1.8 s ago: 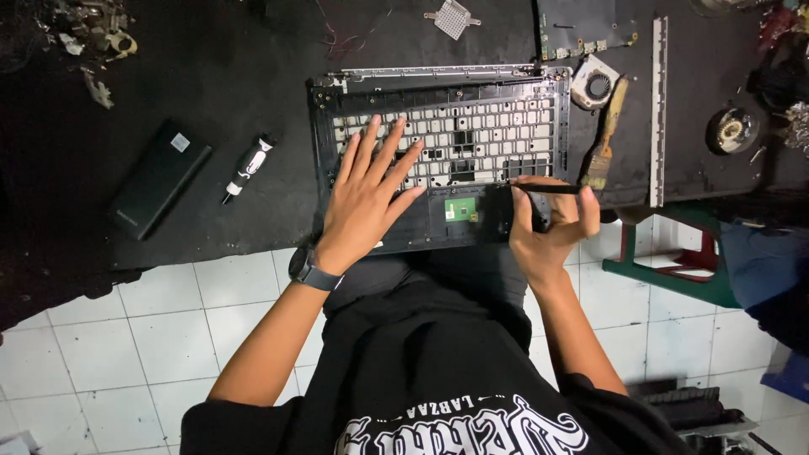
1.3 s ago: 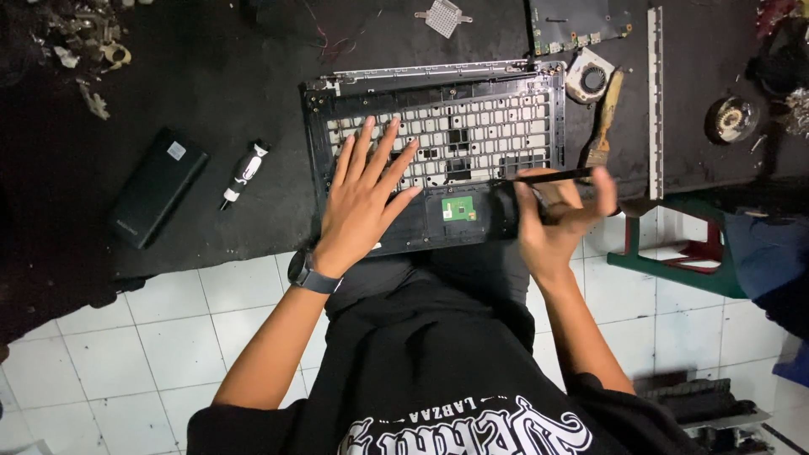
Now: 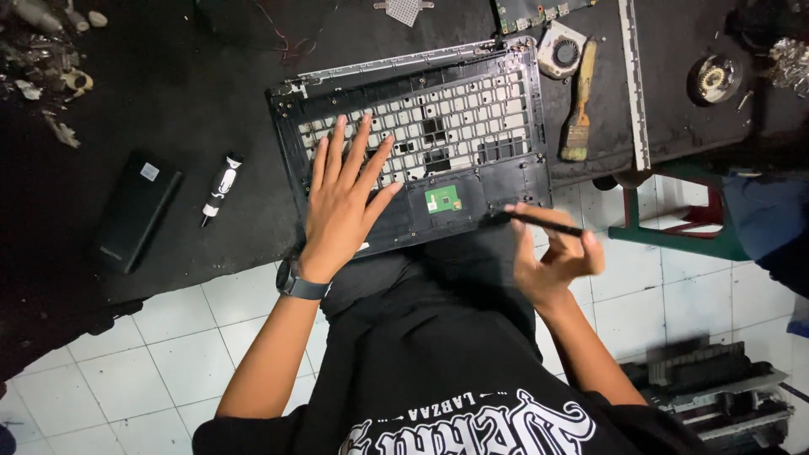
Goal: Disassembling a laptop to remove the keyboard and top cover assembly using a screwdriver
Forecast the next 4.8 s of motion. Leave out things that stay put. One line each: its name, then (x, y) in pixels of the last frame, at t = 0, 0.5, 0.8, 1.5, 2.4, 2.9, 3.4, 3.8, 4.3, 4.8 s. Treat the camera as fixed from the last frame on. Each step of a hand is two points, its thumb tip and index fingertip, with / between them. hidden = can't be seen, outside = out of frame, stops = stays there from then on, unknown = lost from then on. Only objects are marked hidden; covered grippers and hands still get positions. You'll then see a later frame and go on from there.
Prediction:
black precision screwdriver: (542, 222) (533, 219) (581, 210) (593, 200) (605, 173) (570, 165) (534, 148) (527, 146) (537, 150) (600, 155)
right hand: (515, 218)/(592, 226) (510, 217)/(574, 218) (549, 210)/(640, 212) (558, 200)/(644, 198) (568, 171)/(670, 172) (541, 164)/(619, 156) (550, 161)/(556, 153) (540, 142)/(541, 131) (557, 152)/(563, 142) (607, 153)/(654, 145)

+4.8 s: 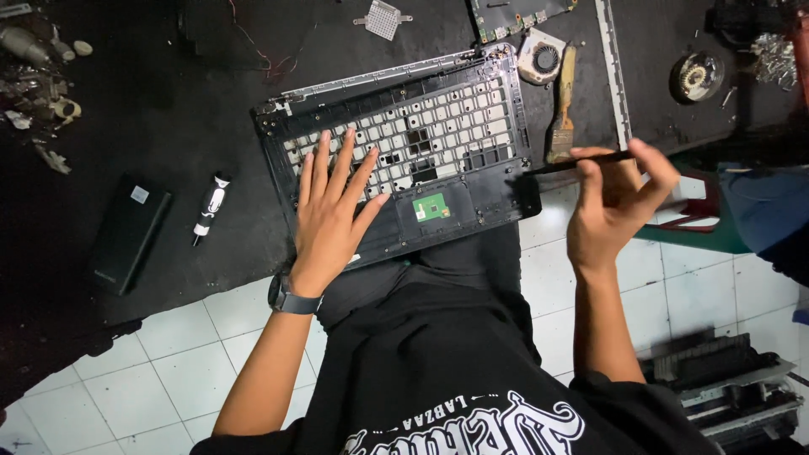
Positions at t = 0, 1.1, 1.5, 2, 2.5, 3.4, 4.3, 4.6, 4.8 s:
black precision screwdriver: (582, 162) (549, 167) (562, 169) (564, 170) (547, 166) (577, 159) (574, 159) (614, 184) (592, 205)
right hand: (588, 158)/(633, 150) (543, 165)/(583, 150) (567, 165)/(609, 155) (567, 166)/(609, 157) (529, 171)/(587, 147) (556, 162)/(631, 148) (545, 161)/(624, 145) (584, 183)/(673, 185) (554, 208)/(641, 194)

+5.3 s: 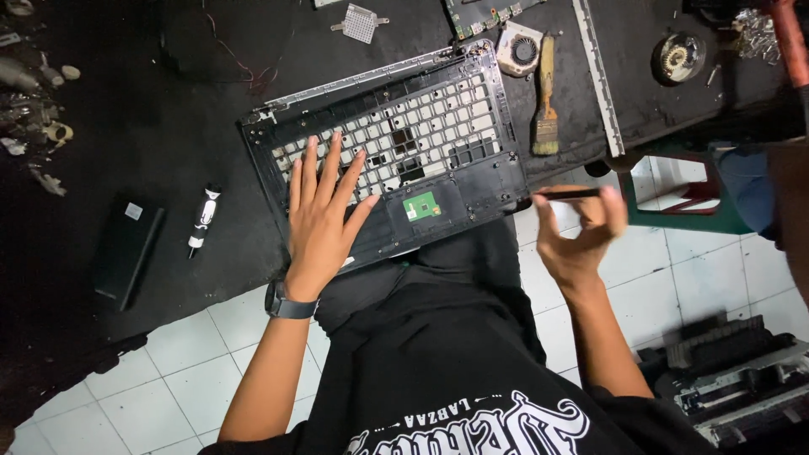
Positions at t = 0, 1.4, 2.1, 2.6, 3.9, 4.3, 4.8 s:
black precision screwdriver: (565, 195) (463, 191) stops
left hand: (377, 196)/(366, 152) (406, 205)/(390, 149) stops
right hand: (538, 195)/(611, 184) (436, 193)/(439, 193) stops

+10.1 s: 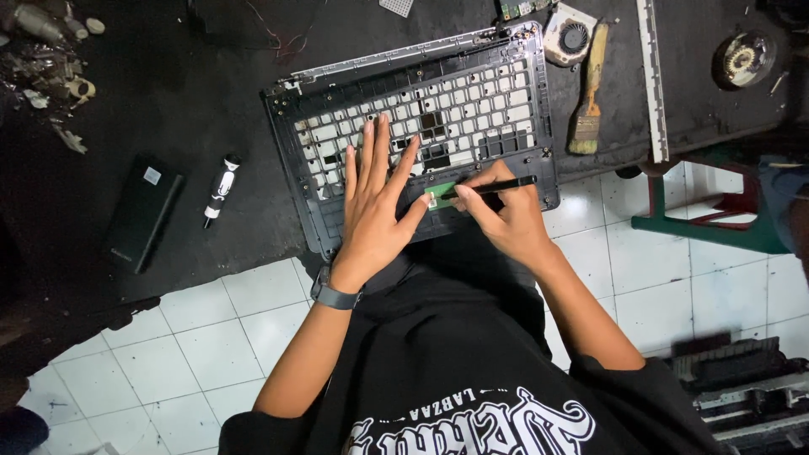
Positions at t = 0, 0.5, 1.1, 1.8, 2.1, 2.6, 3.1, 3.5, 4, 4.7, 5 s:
black precision screwdriver: (490, 187) (491, 187) (490, 188) (490, 188) (489, 187) (489, 188) (490, 188) (490, 188) (513, 193) (509, 200) (507, 202)
right hand: (459, 188)/(463, 190) (460, 188)/(463, 189) (459, 188)/(463, 188) (459, 189)/(463, 187) (459, 188)/(463, 188) (459, 189)/(463, 187) (458, 190)/(463, 190) (458, 189)/(464, 186) (478, 185)/(485, 183) (482, 194)/(487, 196) (480, 194)/(486, 197)

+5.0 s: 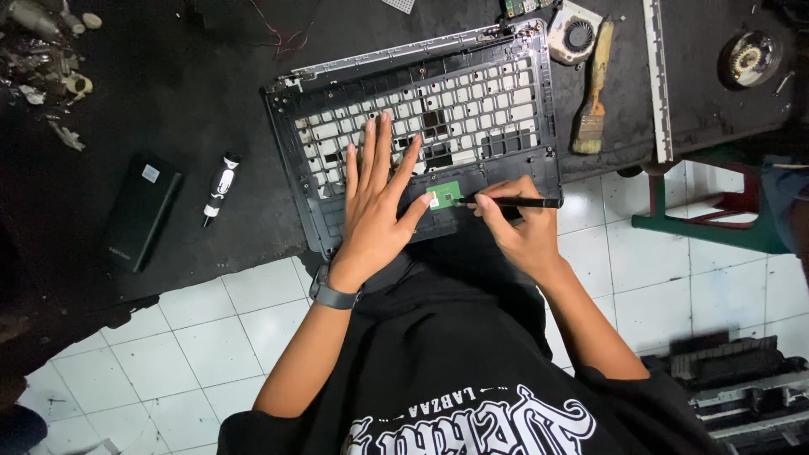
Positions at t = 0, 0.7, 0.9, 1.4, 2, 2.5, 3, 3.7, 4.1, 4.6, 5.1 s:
black precision screwdriver: (509, 201) (504, 202) (504, 202) (506, 202) (505, 202) (522, 206) (523, 209) (528, 206) (523, 207) (609, 247) (582, 219)
right hand: (482, 193)/(488, 196) (475, 196)/(485, 196) (475, 195)/(485, 195) (477, 193)/(484, 193) (478, 194)/(485, 194) (490, 195)/(498, 200) (491, 200)/(499, 203) (495, 193)/(501, 200) (491, 197)/(497, 202) (624, 227)/(610, 201) (579, 200)/(563, 187)

